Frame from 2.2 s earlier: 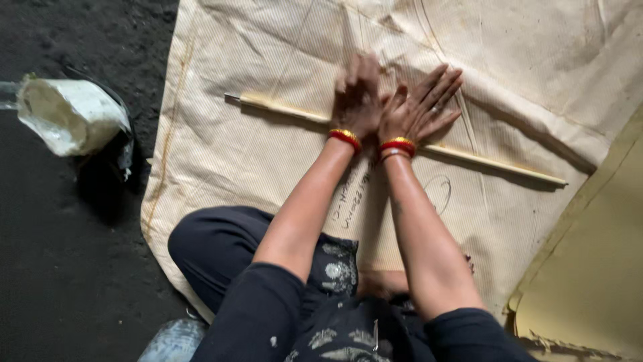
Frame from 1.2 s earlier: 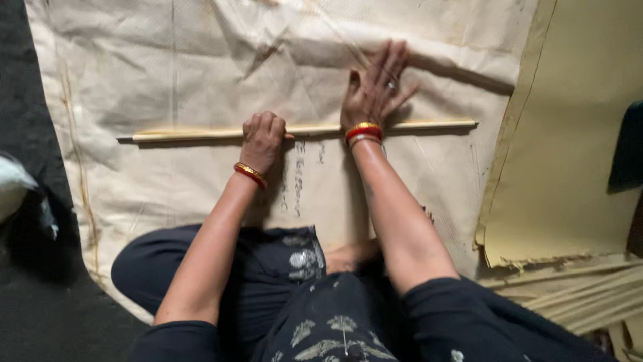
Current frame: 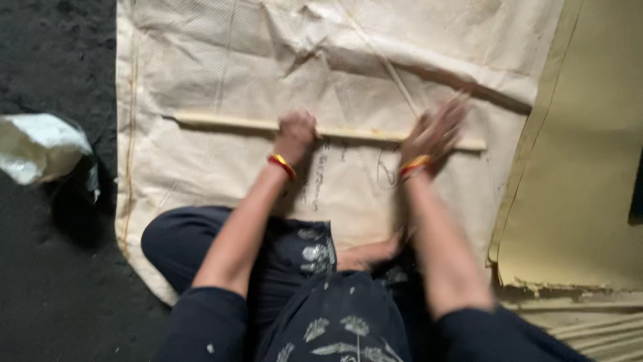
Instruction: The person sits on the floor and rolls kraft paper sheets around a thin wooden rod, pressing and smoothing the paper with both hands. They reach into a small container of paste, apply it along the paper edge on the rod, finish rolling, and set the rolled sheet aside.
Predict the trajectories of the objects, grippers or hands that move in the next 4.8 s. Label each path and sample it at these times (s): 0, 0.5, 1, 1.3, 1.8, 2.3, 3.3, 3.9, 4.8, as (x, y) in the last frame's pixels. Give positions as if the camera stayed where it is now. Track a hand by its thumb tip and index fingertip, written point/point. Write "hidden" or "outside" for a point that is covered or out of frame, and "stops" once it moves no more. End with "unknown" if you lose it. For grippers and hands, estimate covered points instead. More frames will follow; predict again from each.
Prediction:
thin rod wrapped in kraft paper: (327, 133) (323, 147) (362, 178) (361, 158) (364, 124) (367, 93) (362, 134) (373, 102) (316, 156)
left hand: (321, 126)/(318, 109) (325, 147)/(306, 135) (340, 163)/(341, 154) (305, 112)/(282, 78) (310, 79)/(283, 48) (310, 94)/(300, 73) (288, 92)/(251, 59) (313, 72)/(298, 53) (280, 158)/(268, 147)
right hand: (426, 106)/(460, 90) (375, 91)/(412, 66) (354, 150)/(382, 128) (335, 126)/(363, 102) (314, 76)/(348, 46) (319, 32)/(353, 6) (295, 76)/(329, 51) (308, 51)/(341, 25) (363, 121)/(394, 97)

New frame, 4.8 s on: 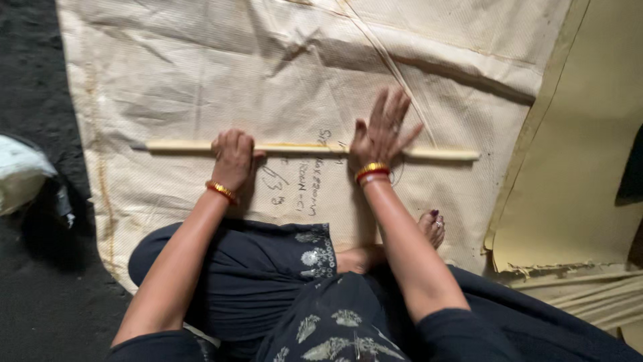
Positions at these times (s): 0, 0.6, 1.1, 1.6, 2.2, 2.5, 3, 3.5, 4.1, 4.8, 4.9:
thin rod wrapped in kraft paper: (306, 150) (314, 120) (312, 96) (315, 121) (322, 129) (324, 125) (327, 127) (335, 113) (341, 104) (362, 97) (372, 98)
small torn paper scrap: hidden hidden hidden hidden (443, 125) (348, 196) (345, 168) (340, 132) (203, 176) (157, 188) (147, 179)
left hand: (268, 152)/(254, 142) (294, 119)/(283, 105) (294, 91)/(279, 82) (298, 120)/(285, 119) (312, 126)/(306, 124) (314, 125)/(308, 123) (307, 129)/(313, 108) (320, 127)/(317, 104) (334, 118)/(320, 86) (355, 116)/(350, 93) (356, 116)/(353, 95)
right hand: (356, 111)/(389, 83) (426, 105)/(465, 85) (453, 48)/(495, 35) (454, 127)/(486, 117) (416, 129)/(420, 123) (342, 200)/(346, 172) (359, 153)/(376, 121) (336, 151)/(339, 126) (232, 186)/(214, 182) (166, 203)/(169, 199) (161, 200)/(160, 192)

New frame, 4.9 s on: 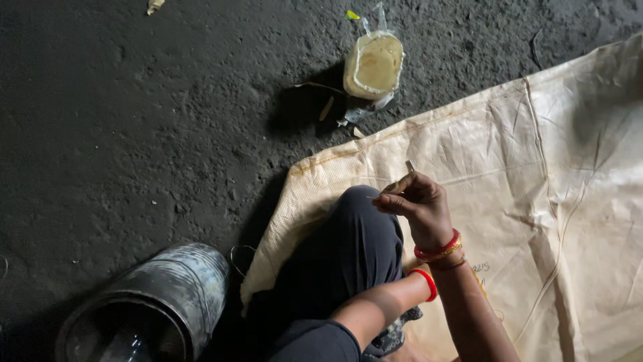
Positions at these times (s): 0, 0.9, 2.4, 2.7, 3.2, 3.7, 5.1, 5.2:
thin rod wrapped in kraft paper: (479, 284) hidden (458, 266) (454, 260) (452, 260) (449, 260) (444, 254) (443, 254)
left hand: (459, 279)/(466, 266) (473, 270)/(482, 258) (449, 280)/(464, 267) (445, 278)/(460, 266) (445, 278)/(459, 266) (442, 276)/(459, 266) (445, 273)/(456, 261) (445, 273)/(454, 261)
right hand: (387, 197)/(390, 193) (380, 171)/(371, 136) (465, 211)/(436, 197) (431, 187)/(413, 181) (449, 213)/(426, 202) (433, 187)/(406, 174) (448, 229)/(430, 214) (446, 236)/(432, 218)

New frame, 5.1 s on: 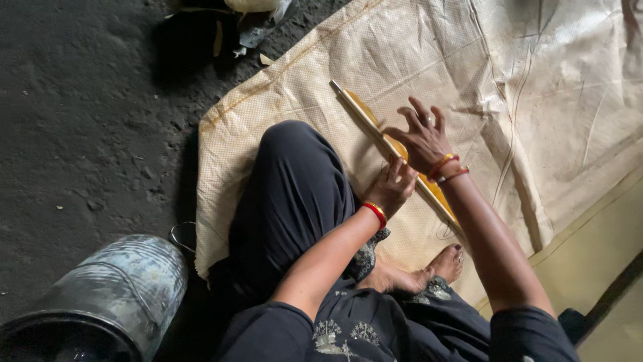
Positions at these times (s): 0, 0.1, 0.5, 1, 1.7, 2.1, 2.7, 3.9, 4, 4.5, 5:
thin rod wrapped in kraft paper: (406, 166) (405, 167) (407, 170) (407, 169) (412, 174) (394, 165) (402, 169) (397, 173) (396, 173) (386, 168) (382, 163)
left hand: (410, 184)/(418, 170) (411, 185)/(417, 171) (402, 182)/(418, 169) (403, 184)/(417, 171) (408, 188)/(418, 172) (411, 193)/(415, 178) (413, 195)/(413, 183) (386, 186)/(406, 174) (380, 184)/(406, 174) (372, 180)/(398, 171) (368, 175)/(392, 168)
right hand: (401, 139)/(379, 129) (400, 147)/(383, 131) (417, 150)/(393, 142) (444, 169)/(407, 162) (449, 170)/(427, 166) (278, 35)/outside (304, 20)/outside (440, 192)/(417, 184) (440, 205)/(427, 196) (443, 219)/(431, 208) (442, 220)/(429, 207)

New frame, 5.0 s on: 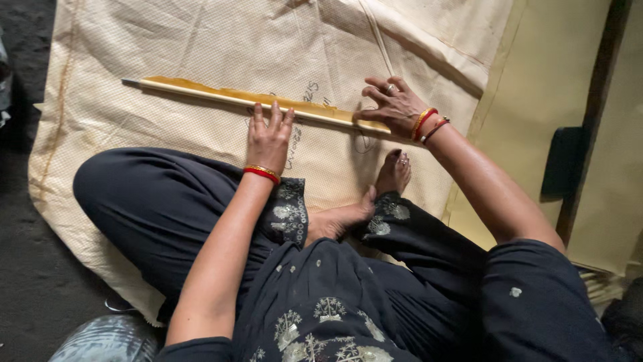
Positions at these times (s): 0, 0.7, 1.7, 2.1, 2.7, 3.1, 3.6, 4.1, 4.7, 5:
thin rod wrapped in kraft paper: (281, 108) (277, 110) (272, 112) (269, 112) (270, 110) (272, 111) (271, 110) (271, 109) (291, 112) (296, 121)
left hand: (278, 128)/(294, 106) (272, 129)/(284, 107) (268, 134)/(275, 109) (267, 132)/(274, 109) (271, 129)/(276, 107) (273, 130)/(278, 110) (270, 131)/(280, 107) (270, 130)/(284, 107) (278, 128)/(290, 105) (266, 102)/(262, 69)
right hand: (374, 123)/(353, 119) (408, 125)/(381, 121) (443, 130)/(409, 123) (455, 136)/(421, 130) (430, 143)/(416, 126) (446, 147)/(429, 127) (418, 132)/(402, 122) (403, 125)/(392, 118) (329, 102)/(363, 74) (328, 104)/(361, 83)

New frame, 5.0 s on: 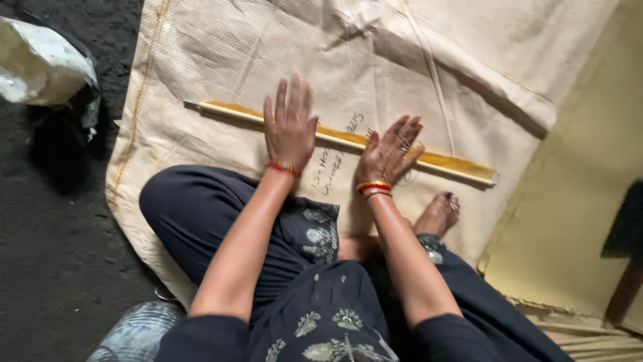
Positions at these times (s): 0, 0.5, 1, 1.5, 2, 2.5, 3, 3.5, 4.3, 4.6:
thin rod wrapped in kraft paper: (340, 141) (353, 132) (365, 104) (359, 82) (347, 157) (351, 136) (346, 124) (335, 164) (331, 176) (334, 171)
left hand: (313, 120)/(312, 88) (328, 70)/(306, 35) (353, 44)/(336, 3) (348, 77)/(351, 67) (328, 154)/(330, 145) (332, 93)/(310, 59) (343, 124)/(340, 118) (320, 138)/(306, 107) (321, 168)/(307, 141) (325, 150)/(319, 120)
right hand: (373, 126)/(411, 107) (361, 101)/(400, 85) (354, 60)/(402, 41) (431, 26)/outside (399, 176)/(420, 150) (386, 101)/(422, 73) (435, 167)/(470, 144) (430, 180)/(463, 168) (426, 212)/(455, 200) (429, 199)/(463, 190)

